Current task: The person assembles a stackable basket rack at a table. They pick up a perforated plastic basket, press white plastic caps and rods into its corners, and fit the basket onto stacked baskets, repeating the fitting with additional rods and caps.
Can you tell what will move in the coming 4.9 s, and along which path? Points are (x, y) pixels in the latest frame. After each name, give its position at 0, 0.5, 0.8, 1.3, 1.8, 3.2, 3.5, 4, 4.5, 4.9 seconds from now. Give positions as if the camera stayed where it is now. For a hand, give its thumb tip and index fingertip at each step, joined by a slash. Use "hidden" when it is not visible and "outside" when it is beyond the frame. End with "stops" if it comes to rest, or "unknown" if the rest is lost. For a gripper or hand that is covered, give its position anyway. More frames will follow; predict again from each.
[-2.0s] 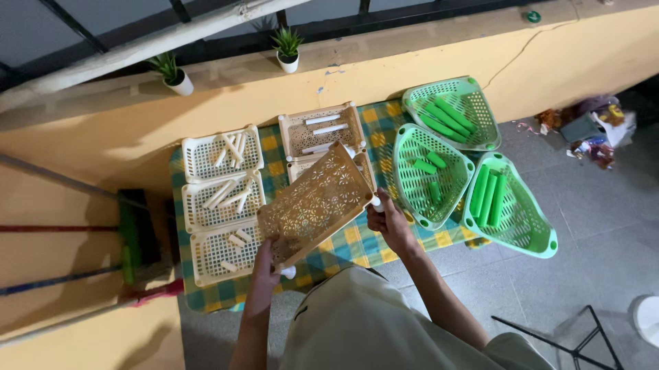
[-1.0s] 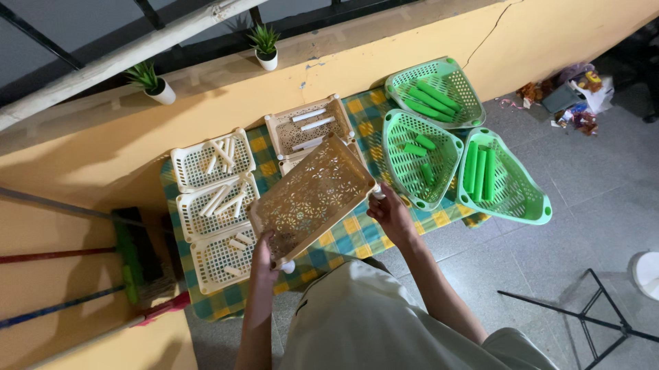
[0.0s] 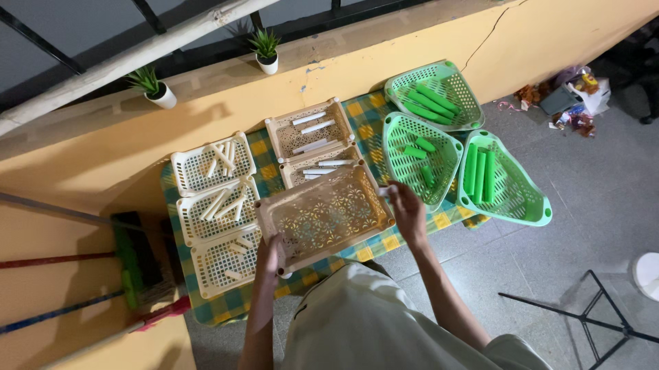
brown perforated plastic basket: (325, 216) (329, 218) (332, 214) (330, 178) (307, 189) (332, 218) (322, 226) (284, 224) (270, 219) (264, 217)
white plastic cap: (386, 191) (344, 225) (339, 202) (323, 191) (295, 207) (320, 234) (341, 231) (370, 220) (392, 212) (390, 211)
white plastic cap: hidden hidden hidden hidden (373, 205) hidden hidden (346, 237) (336, 219) (331, 217)
white plastic cap: hidden hidden hidden hidden hidden hidden hidden (280, 162) (260, 157) (256, 156)
left hand: (280, 234)/(278, 231) (281, 231)/(282, 230) (280, 218)/(279, 221) (279, 210)/(251, 203) (297, 219)/(282, 209) (313, 247)/(307, 233) (310, 253)/(304, 241) (273, 256)/(265, 245) (267, 254)/(262, 241) (265, 252)/(261, 242)
right hand: (392, 191)/(389, 183) (394, 193)/(393, 182) (389, 193)/(387, 187) (384, 196)/(382, 187) (359, 217)/(349, 205) (316, 242)/(313, 220) (337, 234)/(339, 225) (388, 213)/(390, 209) stops

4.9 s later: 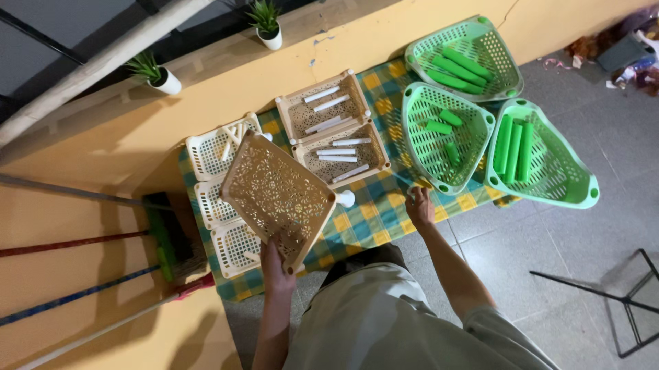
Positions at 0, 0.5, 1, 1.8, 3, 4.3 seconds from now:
brown perforated plastic basket: (278, 199) (280, 199) (282, 198) (294, 190) (291, 180) (298, 183)
white plastic cap: (346, 198) (346, 199) (348, 197) (361, 202) (417, 193) (427, 198)
white plastic cap: (267, 137) (267, 137) (274, 137) (286, 123) (284, 114) (303, 106)
left hand: (279, 235)/(276, 224) (282, 237)/(276, 223) (284, 233)/(280, 221) (297, 225)/(288, 210) (295, 221)/(290, 207) (289, 222)/(287, 210)
right hand: (405, 192)/(410, 186) (402, 202)/(411, 187) (404, 201)/(429, 179) (374, 182)/(358, 195) (410, 190)/(418, 181) (417, 196)/(428, 188)

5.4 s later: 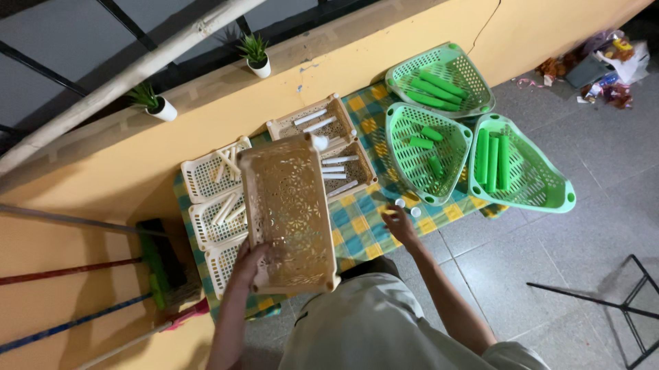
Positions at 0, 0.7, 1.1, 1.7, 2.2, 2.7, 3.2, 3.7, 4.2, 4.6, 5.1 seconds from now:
brown perforated plastic basket: (288, 214) (315, 216) (332, 206) (332, 204) (326, 197) (320, 193) (305, 194) (290, 213) (291, 213) (296, 206) (326, 211)
white plastic cap: (319, 143) hidden hidden hidden (393, 183) (390, 180) (393, 189) (383, 190) (384, 190) (385, 190) hidden
left hand: (268, 245)/(262, 233) (260, 206)/(279, 210) (268, 219)/(290, 214) (294, 234)/(294, 228) (290, 234)/(291, 227) (287, 232)/(290, 226) (275, 238)/(276, 229) (264, 259)/(263, 249) (265, 259)/(264, 250) (269, 253)/(271, 244) (284, 248)/(289, 245)
right hand: (380, 211)/(384, 204) (385, 177)/(371, 181) (397, 190)/(385, 190) (400, 187)/(391, 203) (392, 171)/(391, 188) (390, 171)/(389, 190) (386, 188)/(393, 179) (376, 194)/(381, 179) (373, 194)/(379, 180) (375, 190)/(381, 177) (379, 162)/(363, 176)

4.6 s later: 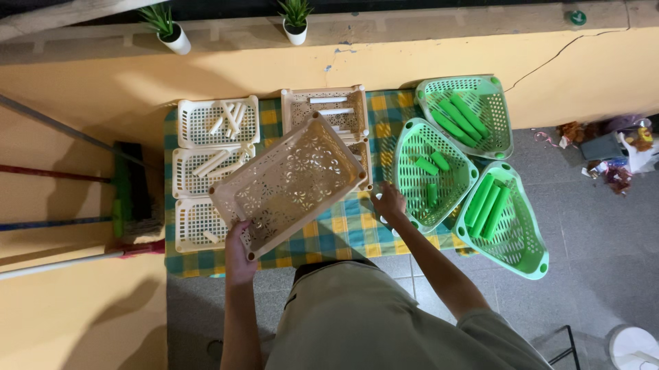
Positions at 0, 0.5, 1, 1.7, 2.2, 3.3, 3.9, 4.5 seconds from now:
brown perforated plastic basket: (288, 185) (316, 199) (326, 222) (335, 221) (323, 221) (319, 231) (324, 225) (328, 225)
white plastic cap: hidden hidden hidden hidden (392, 191) (411, 219) (348, 241) (311, 231)
left hand: (246, 223)/(251, 214) (263, 222)/(268, 219) (271, 232)/(279, 230) (281, 231)/(291, 229) (271, 235)/(277, 232) (288, 237)/(287, 243) (294, 225)/(285, 220) (297, 232)/(291, 218)
right hand: (369, 194)/(379, 182) (384, 170)/(363, 177) (394, 169)/(380, 169) (398, 178)/(387, 176) (394, 179)/(383, 181) (408, 205)/(401, 211) (331, 235)/(335, 232) (351, 222)/(353, 212)

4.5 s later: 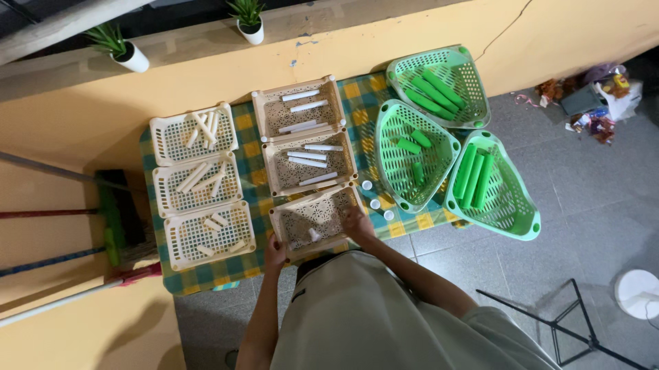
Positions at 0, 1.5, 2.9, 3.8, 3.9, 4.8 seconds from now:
white plastic cap: (375, 203) (375, 203) (333, 210) stops
white plastic cap: (367, 185) (367, 185) (366, 187) (355, 197) (348, 200) (341, 199)
left hand: (289, 232)/(281, 218) (293, 238)/(284, 227) (293, 239)/(285, 225) (294, 237)/(287, 226) (295, 237)/(290, 225) (296, 228)/(299, 221)
right hand: (341, 213)/(342, 203) (368, 203)/(382, 182) (362, 187)/(363, 170) (349, 196)/(351, 184) (345, 203)/(346, 188) (354, 201)/(362, 188)

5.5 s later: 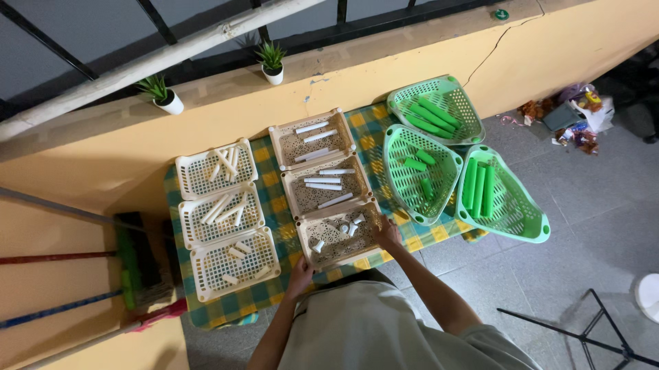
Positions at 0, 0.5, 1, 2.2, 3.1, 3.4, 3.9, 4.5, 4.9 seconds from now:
left hand: (322, 248)/(320, 236) (324, 246)/(315, 232) (370, 229)/(369, 220) (355, 239)/(353, 228) (389, 226)/(389, 218) (389, 228)/(390, 219) (380, 232)/(381, 224) (358, 237)/(359, 229) (328, 250)/(325, 241)
right hand: (369, 221)/(377, 207) (378, 225)/(383, 209) (388, 219)/(385, 204) (363, 231)/(357, 221) (397, 222)/(395, 211) (398, 226)/(395, 216) (388, 229)/(384, 220) (370, 237)/(367, 227) (359, 247)/(357, 230)

